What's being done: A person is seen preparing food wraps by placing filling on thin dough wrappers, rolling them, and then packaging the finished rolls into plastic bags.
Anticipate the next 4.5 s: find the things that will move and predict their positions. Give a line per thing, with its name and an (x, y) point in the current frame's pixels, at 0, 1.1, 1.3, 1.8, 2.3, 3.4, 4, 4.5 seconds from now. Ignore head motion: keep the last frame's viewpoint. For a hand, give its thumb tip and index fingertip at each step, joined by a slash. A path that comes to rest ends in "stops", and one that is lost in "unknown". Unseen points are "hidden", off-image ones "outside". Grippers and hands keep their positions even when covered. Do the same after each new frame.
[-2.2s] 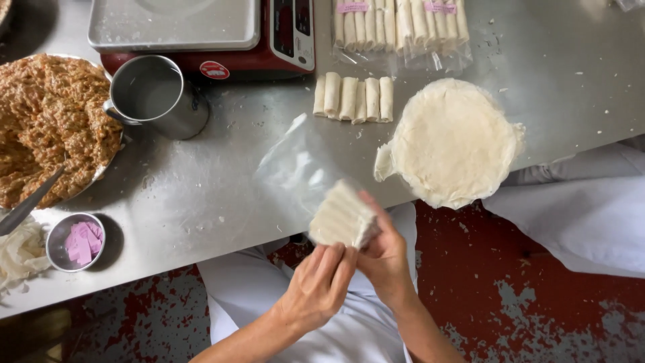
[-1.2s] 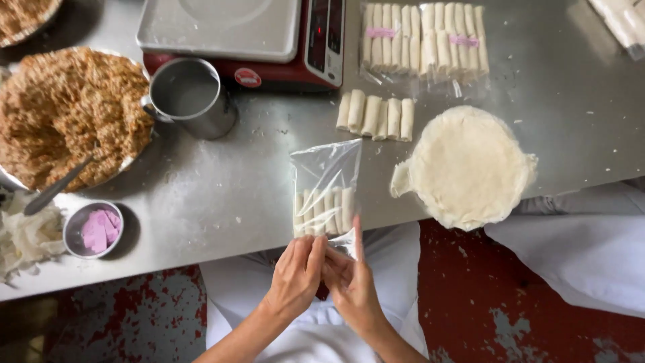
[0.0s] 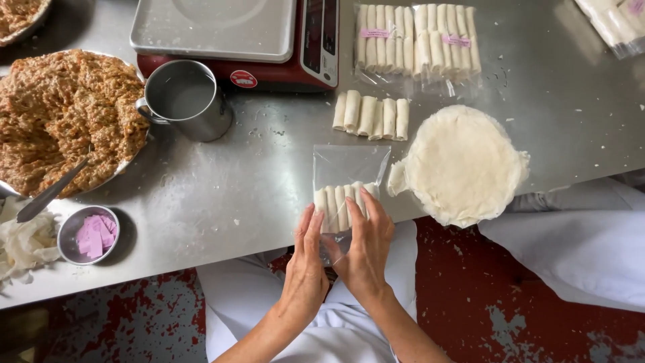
clear plastic bag of spring rolls: (348, 197) (336, 189) (334, 198) (314, 287) (298, 234) (279, 198) (284, 180) (281, 194)
left hand: (306, 260)/(319, 215) (343, 218)/(328, 189) (291, 229)/(303, 203) (296, 329)/(313, 295) (253, 253)/(257, 233) (295, 275)/(293, 266) (297, 179)/(287, 153) (277, 243)/(271, 252)
right hand: (320, 231)/(348, 200) (356, 238)/(363, 239) (364, 230)/(364, 229) (355, 295)/(354, 301) (347, 243)/(348, 241) (303, 241)/(306, 243) (297, 230)/(301, 238) (287, 227)/(290, 206)

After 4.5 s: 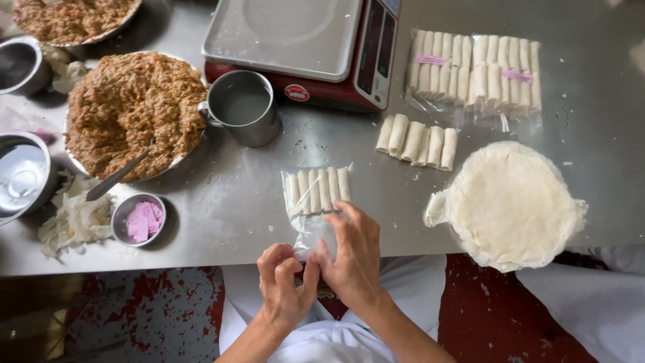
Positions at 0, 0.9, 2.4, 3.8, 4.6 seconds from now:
left hand: (308, 253)/(301, 262) (286, 273)/(293, 260) (313, 208)/(308, 200) (347, 204)/(366, 194) (427, 226)/(446, 216)
right hand: (319, 239)/(326, 219) (307, 216)/(321, 191) (355, 258)/(351, 268) (360, 280)/(364, 271) (447, 205)/(407, 198)

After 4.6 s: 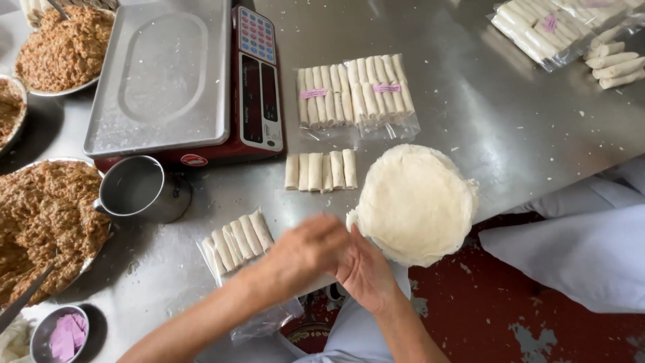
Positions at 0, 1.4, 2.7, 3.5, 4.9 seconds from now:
white spring roll: hidden (340, 243) (379, 238) (375, 251) (399, 233)
white spring roll: (315, 171) (326, 242) (365, 235) (362, 251) (386, 232)
white spring roll: (303, 171) (303, 171) (332, 206) (350, 250) (376, 230)
white spring roll: (292, 171) (292, 171) (292, 171) (292, 171) (359, 225)
left hand: (337, 255)/(346, 242) (330, 245)/(321, 225) (322, 219)/(320, 199) (323, 213)/(320, 215) (340, 212)/(344, 211)
right hand: (352, 228)/(319, 231) (341, 238)/(342, 210) (360, 225)/(351, 204) (339, 246)/(331, 226) (357, 225)/(361, 212)

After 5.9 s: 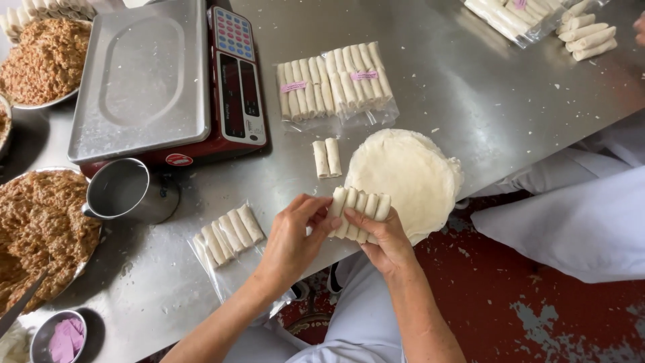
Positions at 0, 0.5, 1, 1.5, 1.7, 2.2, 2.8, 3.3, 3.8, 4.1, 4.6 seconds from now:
clear plastic bag of spring rolls: (239, 254) (239, 254) (239, 254) (239, 254) (239, 254) (239, 254) (239, 254) (237, 269) (236, 269) (237, 270) (243, 273)
white spring roll: (381, 216) (386, 230) (395, 216) (373, 223) (368, 223) (350, 278) (293, 313) (289, 324) (293, 301) (295, 301) (279, 293)
white spring roll: (368, 217) (375, 231) (383, 217) (361, 226) (355, 226) (339, 283) (289, 326) (288, 335) (289, 311) (291, 309) (275, 300)
white spring roll: (357, 216) (365, 230) (373, 216) (351, 225) (345, 227) (330, 286) (286, 339) (285, 346) (284, 320) (285, 318) (270, 307)
white spring roll: (347, 213) (355, 229) (364, 214) (342, 223) (336, 225) (322, 288) (286, 346) (282, 356) (282, 326) (282, 322) (267, 312)
white spring roll: (337, 210) (344, 228) (352, 213) (330, 222) (325, 225) (312, 292) (280, 359) outside (277, 336) (275, 331) (261, 320)
white spring roll: (321, 158) (321, 158) (313, 164) (318, 219) (312, 224) (299, 299) outside outside (268, 353) (263, 345) (252, 336)
left hand: (338, 219)/(333, 205) (319, 185)/(320, 183) (311, 164)/(308, 157) (319, 227)/(313, 210) (313, 233)/(305, 215) (298, 276)/(280, 235) (276, 317)/(270, 296) (220, 328)/(227, 330) (223, 329)/(231, 325) (235, 339)/(230, 332) (238, 346)/(238, 342)
right hand: (343, 211)/(347, 198) (338, 227)/(348, 213) (345, 213)/(355, 199) (328, 222)/(339, 207) (322, 227)/(333, 212) (310, 299)/(309, 279) outside/(297, 301) outside/(295, 314) (276, 357)/(302, 289) (266, 355)/(301, 293) (259, 343)/(289, 285)

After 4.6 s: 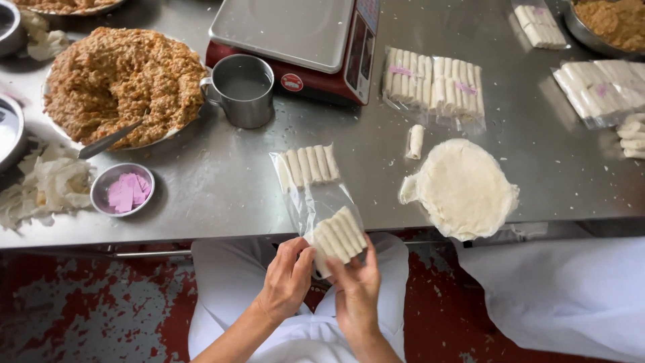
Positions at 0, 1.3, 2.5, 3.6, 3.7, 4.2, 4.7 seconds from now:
clear plastic bag of spring rolls: (317, 202) (318, 195) (307, 180) stops
left hand: (308, 255)/(313, 251) (330, 258)/(332, 260) (309, 224)/(305, 219) (324, 216)/(304, 189) (317, 214)/(294, 186) (284, 227)/(275, 203) (291, 218)/(281, 196)
right hand: (330, 260)/(355, 228) (339, 240)/(349, 216) (338, 215)/(360, 212) (332, 224)/(333, 239) (329, 225)/(333, 242) (298, 225)/(323, 212) (302, 223)/(322, 217)

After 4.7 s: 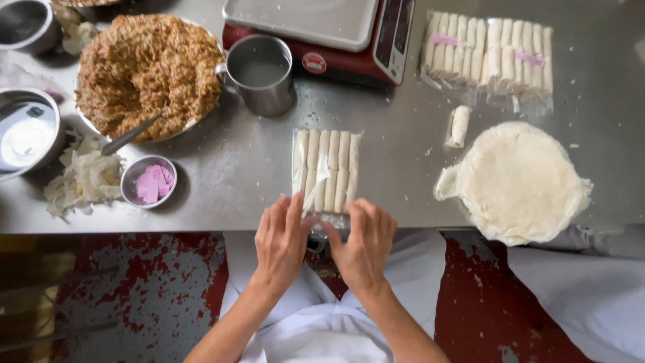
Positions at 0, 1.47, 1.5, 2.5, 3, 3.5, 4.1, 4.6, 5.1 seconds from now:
clear plastic bag of spring rolls: (326, 174) (333, 169) (333, 170) outside outside outside outside outside outside
left hand: (312, 215)/(300, 192) (324, 178)/(327, 176) (312, 162)/(320, 160) outside outside outside outside outside outside
right hand: (323, 220)/(344, 215) (398, 193)/(405, 183) (400, 191)/(407, 182) (407, 186)/(395, 189) (419, 186)/(398, 205) (411, 181)/(398, 186) (418, 181)/(404, 189) (415, 182)/(401, 186) (413, 185)/(400, 188)

